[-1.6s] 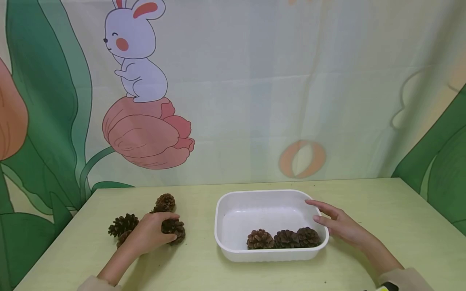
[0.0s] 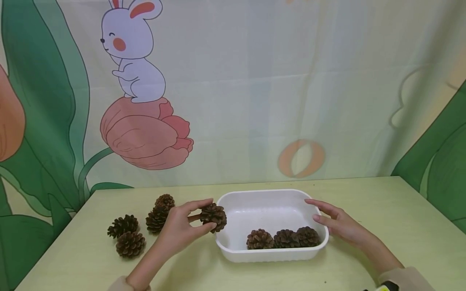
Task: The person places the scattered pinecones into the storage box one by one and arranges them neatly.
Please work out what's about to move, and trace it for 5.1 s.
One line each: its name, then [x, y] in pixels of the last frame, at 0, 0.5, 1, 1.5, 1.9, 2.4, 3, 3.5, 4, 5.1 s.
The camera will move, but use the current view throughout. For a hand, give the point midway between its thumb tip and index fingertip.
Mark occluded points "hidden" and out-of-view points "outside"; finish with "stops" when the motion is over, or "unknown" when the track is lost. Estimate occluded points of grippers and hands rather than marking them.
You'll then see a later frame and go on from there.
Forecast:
brown pinecone: [213, 217] [228, 221] [234, 228] [234, 235] [237, 236] [239, 240] [235, 240] stops
left hand: [216, 208] [230, 212] [237, 219] [240, 225] [241, 230] [242, 231] [239, 226] [215, 226] [186, 228] [141, 224]

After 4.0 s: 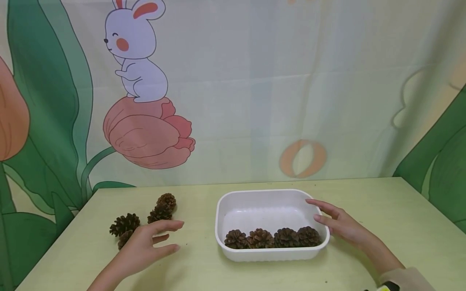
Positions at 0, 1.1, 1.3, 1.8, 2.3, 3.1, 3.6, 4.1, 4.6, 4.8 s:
round brown pinecone: [125, 238] [125, 238] [125, 238] [125, 238] [135, 243] [148, 239] [167, 230] [188, 217] [210, 208] [219, 205]
left hand: [187, 227] [143, 223] [143, 223] [143, 224] [144, 227] [155, 226] [172, 218] [192, 205] [211, 198] [219, 197]

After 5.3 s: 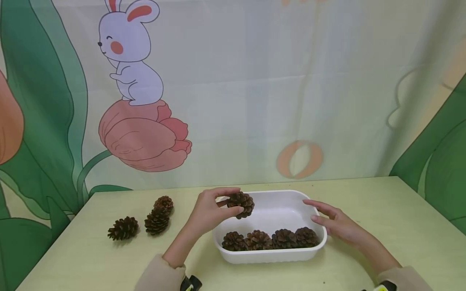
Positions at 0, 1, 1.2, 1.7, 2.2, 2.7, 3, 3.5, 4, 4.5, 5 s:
round brown pinecone: [240, 205] [287, 206] [293, 211] [291, 216] [292, 219] [297, 220] stops
left hand: [242, 195] [285, 195] [291, 199] [290, 205] [291, 209] [293, 211] [295, 211] [288, 209] [263, 206] [222, 209] [191, 207]

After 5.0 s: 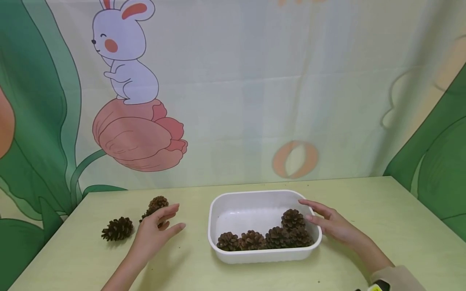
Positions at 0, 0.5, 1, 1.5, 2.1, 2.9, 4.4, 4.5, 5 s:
dark brown pinecone: [146, 216] [146, 216] [152, 222] [152, 220] [151, 220] [163, 221] [226, 209] [230, 209] [249, 208]
left hand: [187, 207] [165, 201] [162, 205] [160, 208] [160, 209] [171, 211] [229, 200] [233, 200] [251, 199]

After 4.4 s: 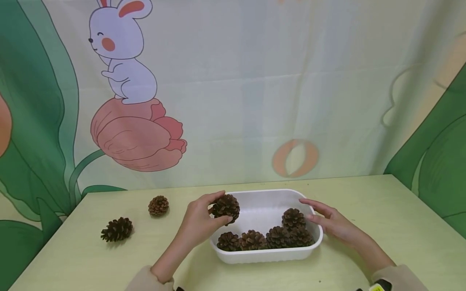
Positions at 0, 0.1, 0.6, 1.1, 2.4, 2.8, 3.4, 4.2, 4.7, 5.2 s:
dark brown pinecone: [226, 209] [230, 209] [250, 208] [261, 203] [269, 216] [270, 216] stops
left hand: [229, 200] [233, 200] [251, 198] [261, 194] [269, 206] [270, 207] [273, 209] [256, 200] [236, 192] [214, 189]

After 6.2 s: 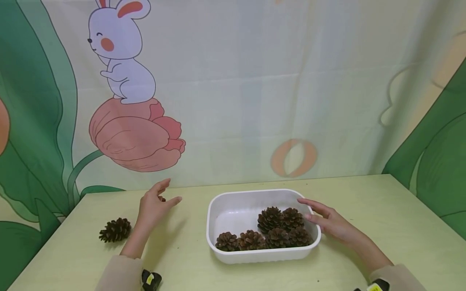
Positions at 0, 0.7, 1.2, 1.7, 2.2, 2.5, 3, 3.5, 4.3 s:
small light brown pinecone: [161, 200] [161, 200] [161, 200] [158, 206] [157, 205] [159, 203] [167, 206] [175, 205] [203, 203]
left hand: [180, 184] [169, 189] [168, 195] [169, 198] [167, 197] [169, 196] [176, 197] [183, 195] [208, 197]

